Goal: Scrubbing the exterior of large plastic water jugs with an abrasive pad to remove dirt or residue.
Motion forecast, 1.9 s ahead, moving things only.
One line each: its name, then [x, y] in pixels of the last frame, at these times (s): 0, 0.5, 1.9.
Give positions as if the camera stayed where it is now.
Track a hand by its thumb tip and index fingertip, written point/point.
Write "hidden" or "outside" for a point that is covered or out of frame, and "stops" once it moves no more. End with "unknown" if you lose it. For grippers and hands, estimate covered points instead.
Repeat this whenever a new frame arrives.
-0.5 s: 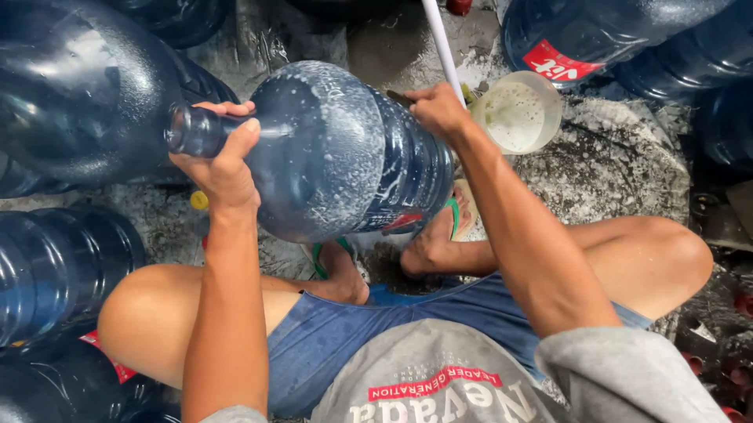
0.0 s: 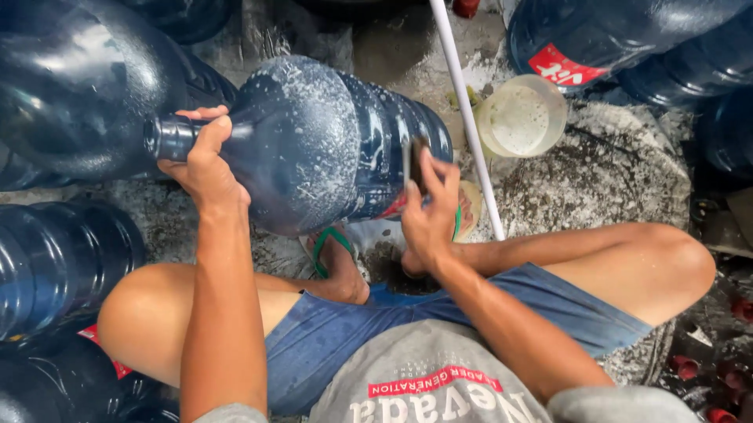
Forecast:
large blue plastic water jug: [320, 146] [323, 157] [334, 151]
dark abrasive scrubbing pad: [415, 162] [411, 190] [431, 161]
left hand: [232, 123]/[205, 123] [240, 127]/[211, 125] [251, 151]/[227, 126]
right hand: [411, 189]/[424, 157] [409, 209]/[413, 176] [429, 190]/[433, 153]

